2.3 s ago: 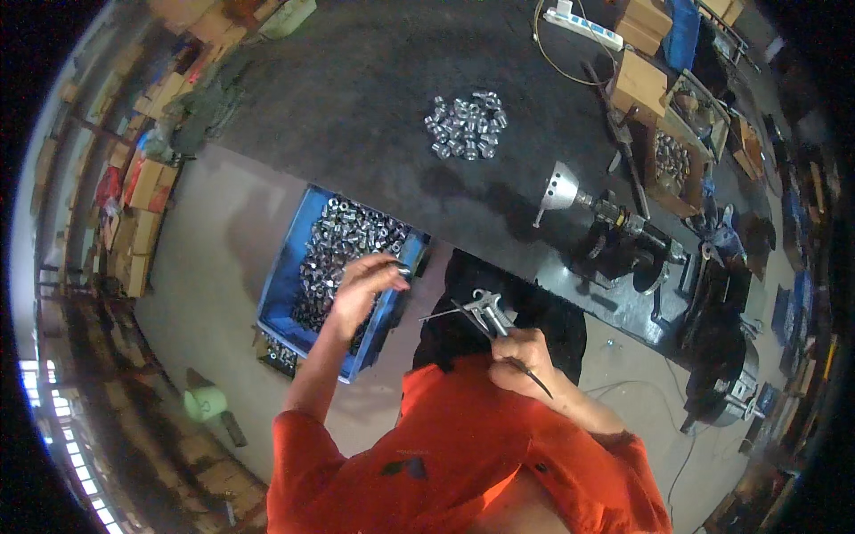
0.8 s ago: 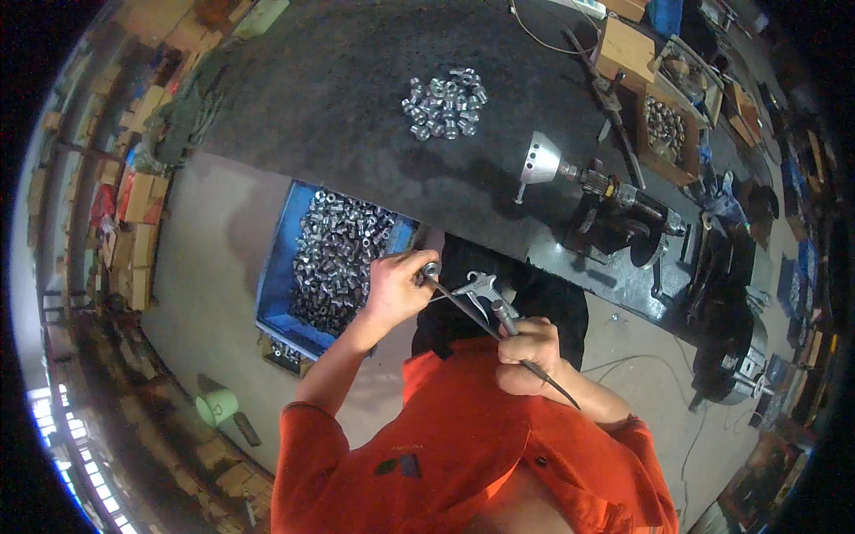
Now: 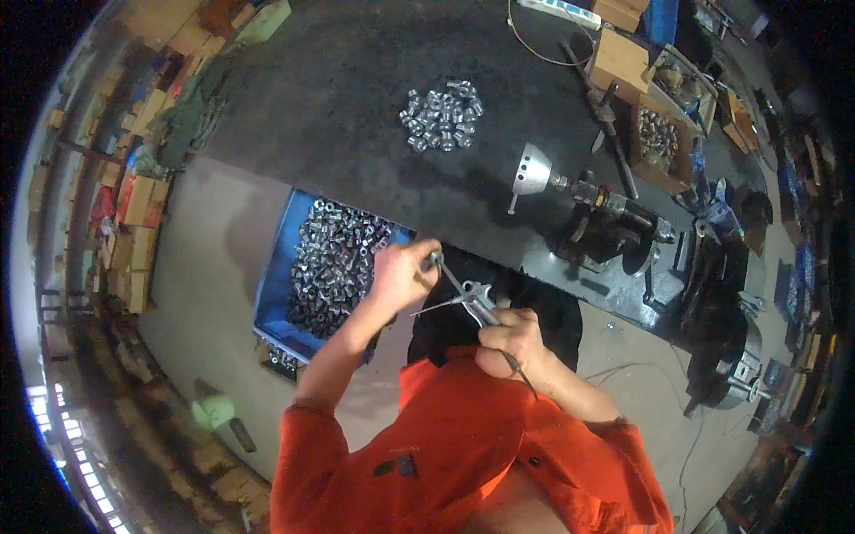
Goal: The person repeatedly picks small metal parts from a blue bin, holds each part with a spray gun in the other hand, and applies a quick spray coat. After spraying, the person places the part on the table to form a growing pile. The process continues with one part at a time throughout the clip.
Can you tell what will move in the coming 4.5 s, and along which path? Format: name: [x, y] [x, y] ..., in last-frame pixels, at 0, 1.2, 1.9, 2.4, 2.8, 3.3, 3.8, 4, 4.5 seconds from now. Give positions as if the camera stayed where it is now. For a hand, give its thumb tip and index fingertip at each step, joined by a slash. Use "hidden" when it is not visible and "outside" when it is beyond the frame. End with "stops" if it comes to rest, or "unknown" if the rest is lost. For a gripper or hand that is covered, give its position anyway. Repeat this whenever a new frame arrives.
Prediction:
thin metal file: [490, 327] [505, 334] [494, 340] [485, 348] [486, 350] [470, 341] [478, 346] [514, 355] [502, 350]
cylindrical metal plug gauge: [484, 314] [502, 307] [482, 313] [467, 318] [470, 320] [457, 319] [460, 320] [501, 321] [502, 328]
small metal fitting: hidden [347, 255] [392, 272] [446, 301] [448, 306] [446, 301] [441, 298] [420, 268] [429, 282]
left hand: [438, 263]/[437, 250] [347, 261]/[345, 246] [386, 269]/[389, 264] [439, 288]/[452, 298] [450, 317]/[457, 298] [443, 311]/[452, 298] [439, 306]/[446, 292] [429, 275]/[426, 261] [431, 285]/[433, 269]
right hand: [483, 348]/[496, 346] [498, 346]/[511, 348] [487, 350]/[498, 351] [479, 360]/[488, 358] [477, 364]/[485, 360] [467, 359]/[481, 357] [475, 363]/[490, 360] [499, 366]/[518, 364] [494, 369]/[516, 367]

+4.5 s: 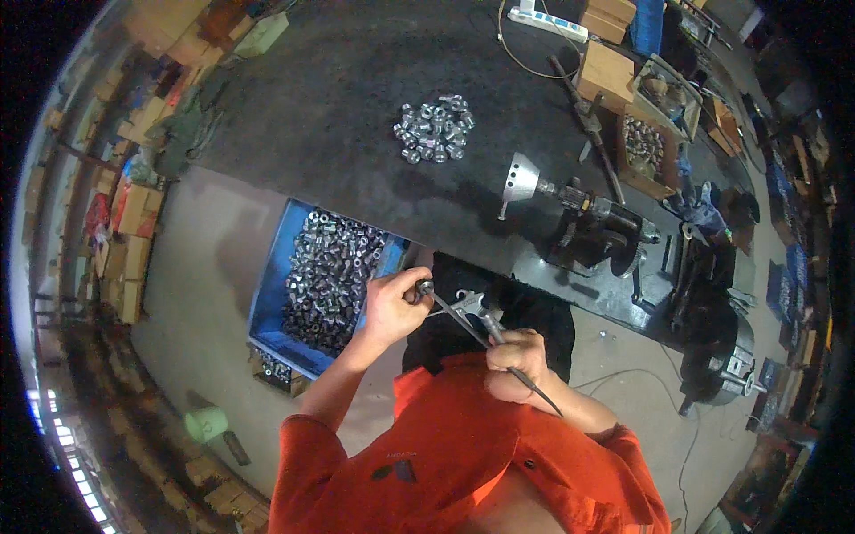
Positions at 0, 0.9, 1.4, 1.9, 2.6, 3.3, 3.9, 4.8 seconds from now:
thin metal file: [494, 352] [528, 333] [526, 333] [515, 342] [505, 340] [486, 351] [492, 354] [494, 352]
cylindrical metal plug gauge: [494, 331] [546, 314] [544, 314] [523, 312] [506, 311] [473, 324] stops
small metal fitting: [422, 288] [456, 161] stops
small metal fitting: hidden hidden hidden [342, 259] [351, 262] [451, 307] [449, 303] [433, 298]
left hand: [424, 293]/[426, 276] [456, 179]/[456, 161] [403, 196]/[396, 179] [342, 259]/[331, 261] [354, 267]/[352, 251] [445, 317]/[454, 305] [437, 303]/[442, 282] [433, 305]/[437, 290]
right hand: [487, 372]/[509, 369] [529, 346]/[535, 354] [526, 340]/[532, 355] [510, 351]/[518, 354] [503, 350]/[512, 355] [478, 361]/[487, 360] [478, 364]/[491, 358] [484, 365]/[501, 361]

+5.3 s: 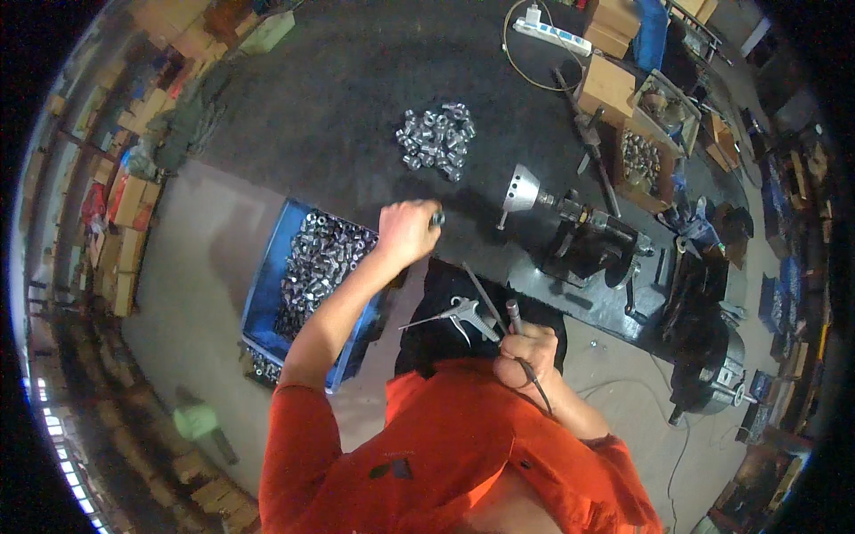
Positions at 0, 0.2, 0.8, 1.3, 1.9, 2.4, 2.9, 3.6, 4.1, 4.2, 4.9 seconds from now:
thin metal file: [509, 338] [507, 349] [515, 346] [502, 347] [502, 350] [478, 361] [478, 363] [498, 361] [478, 352] [477, 353] [499, 352]
cylindrical metal plug gauge: [514, 316] [512, 323] [522, 319] [506, 320] [502, 322] [454, 330] [456, 330] [504, 337] [456, 319] [456, 319] [501, 326]
small metal fitting: [437, 219] [441, 181] hidden hidden hidden hidden hidden hidden hidden hidden hidden
small metal fitting: hidden hidden hidden hidden [338, 279] [427, 314] [437, 316] [408, 300] [428, 311] [429, 308] [391, 225]
left hand: [433, 224]/[437, 210] [441, 195]/[440, 175] [373, 215]/[368, 199] [343, 303]/[346, 290] [340, 277]/[341, 274] [431, 326]/[436, 309] [437, 333]/[447, 307] [409, 301]/[410, 290] [432, 313]/[435, 299] [431, 310]/[436, 296] [400, 231]/[393, 221]
right hand: [498, 357]/[517, 360] [501, 361]/[515, 364] [509, 353]/[518, 359] [500, 357]/[505, 360] [495, 362]/[503, 363] [468, 367]/[479, 368] [466, 374]/[474, 369] [502, 380]/[521, 376] [464, 359]/[479, 356] [463, 359]/[476, 356] [491, 368]/[509, 369]

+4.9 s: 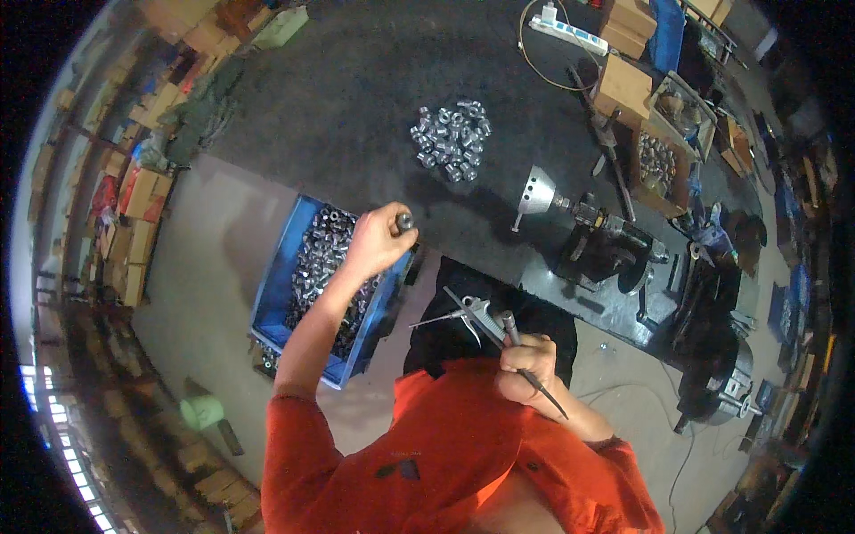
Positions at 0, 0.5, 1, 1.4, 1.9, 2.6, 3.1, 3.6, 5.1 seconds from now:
thin metal file: [509, 355] [515, 350] [517, 353] [505, 353] [506, 351] [477, 363] [475, 365] [480, 364] [494, 338]
cylindrical metal plug gauge: [512, 328] [519, 325] [520, 323] [505, 323] [506, 322] [461, 331] [456, 335] [464, 331] [500, 336]
small metal fitting: [403, 223] [433, 181] hidden hidden hidden hidden hidden hidden hidden
small metal fitting: hidden hidden hidden hidden [338, 274] [413, 308] [436, 312] [446, 315] [410, 266]
left hand: [412, 230]/[406, 218] [431, 189]/[427, 176] [394, 191]/[382, 181] [337, 280]/[333, 267] [348, 281]/[338, 279] [401, 291]/[421, 302] [442, 311]/[442, 314] [446, 323]/[454, 306] [414, 272]/[414, 259]
right hand: [501, 371]/[519, 372] [507, 365]/[520, 368] [511, 362]/[521, 366] [502, 360]/[511, 365] [505, 358]/[511, 365] [470, 374]/[481, 370] [469, 379]/[477, 373] [472, 376]/[481, 373] [485, 368]/[503, 368]

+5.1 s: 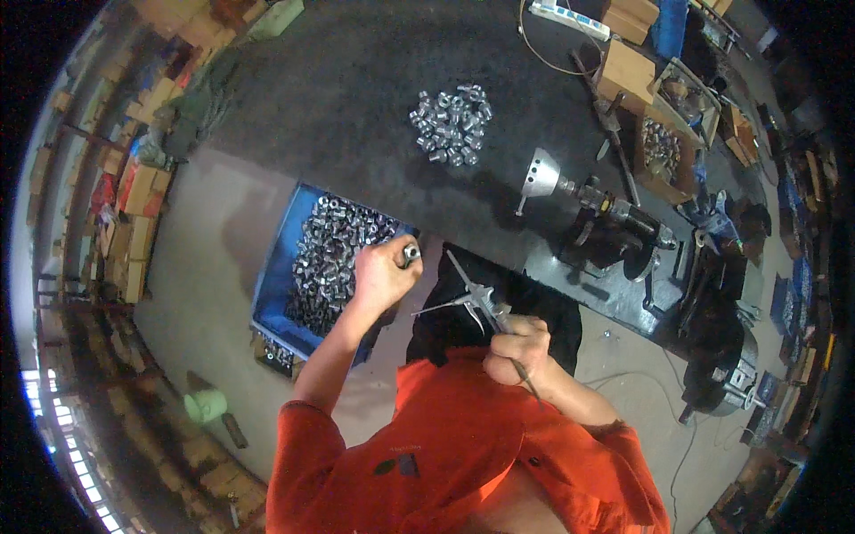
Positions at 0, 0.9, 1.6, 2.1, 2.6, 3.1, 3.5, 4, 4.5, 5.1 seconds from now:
thin metal file: [497, 326] [516, 333] [509, 337] [485, 345] [473, 343] [482, 347] [490, 345] [496, 348] [480, 337] [525, 334]
cylindrical metal plug gauge: [504, 323] [525, 306] [510, 307] [471, 315] [453, 318] [464, 316] [473, 318] [503, 326] [460, 298] [530, 305]
small metal fitting: [410, 252] [404, 126] stops
small metal fitting: hidden hidden [352, 260] [408, 284] [433, 304] [444, 298] [431, 276] [419, 281] [444, 290] [499, 172]
left hand: [415, 258]/[414, 245] [351, 201]/[351, 183] [361, 266]/[348, 259] [419, 293]/[419, 281] [436, 308]/[443, 296] [438, 310]/[447, 289] [442, 285]/[442, 274] [427, 281]/[426, 267] [454, 292]/[457, 279] [496, 182]/[499, 166]
right hand: [488, 356]/[507, 356] [514, 335]/[522, 350] [506, 343]/[511, 349] [477, 355]/[491, 352] [470, 356]/[477, 352] [472, 360]/[481, 354] [480, 355]/[492, 353] [493, 368]/[514, 367] [465, 336]/[479, 333] [515, 345]/[529, 349]

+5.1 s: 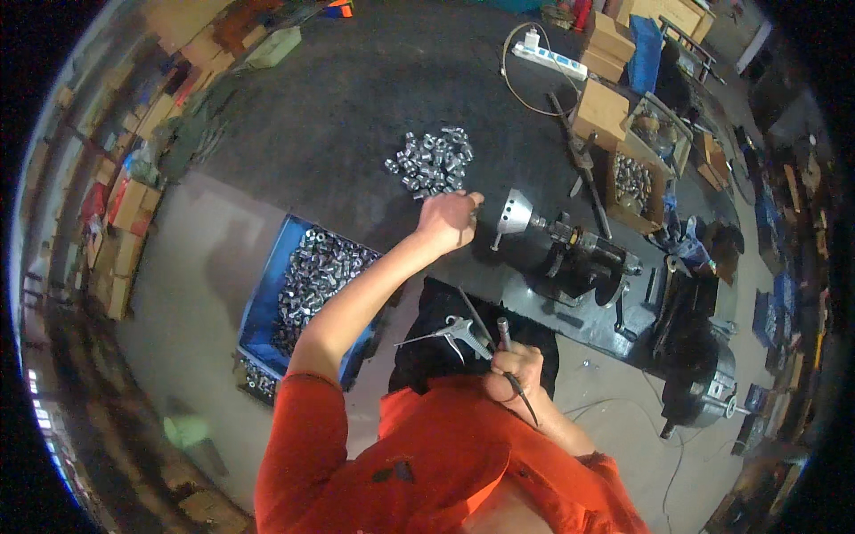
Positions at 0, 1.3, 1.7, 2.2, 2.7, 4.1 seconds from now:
thin metal file: [501, 360] [491, 363] [489, 366] [465, 380] [459, 380] [476, 374]
cylindrical metal plug gauge: [505, 334] [494, 338] [488, 338] [445, 348] [438, 352] [475, 349]
small metal fitting: [476, 210] [468, 186] stops
small metal fitting: hidden [325, 285] [326, 285] [412, 338] [419, 336] [407, 319]
left hand: [473, 219]/[476, 204] [331, 295]/[328, 287] [328, 291]/[326, 289] [400, 326]/[418, 334] [411, 323]/[424, 335] [411, 321]/[413, 310]
right hand: [492, 371]/[505, 374] [488, 371]/[492, 375] [484, 376]/[489, 377] [456, 389]/[469, 385] [453, 392]/[462, 387] [468, 390]/[490, 388]

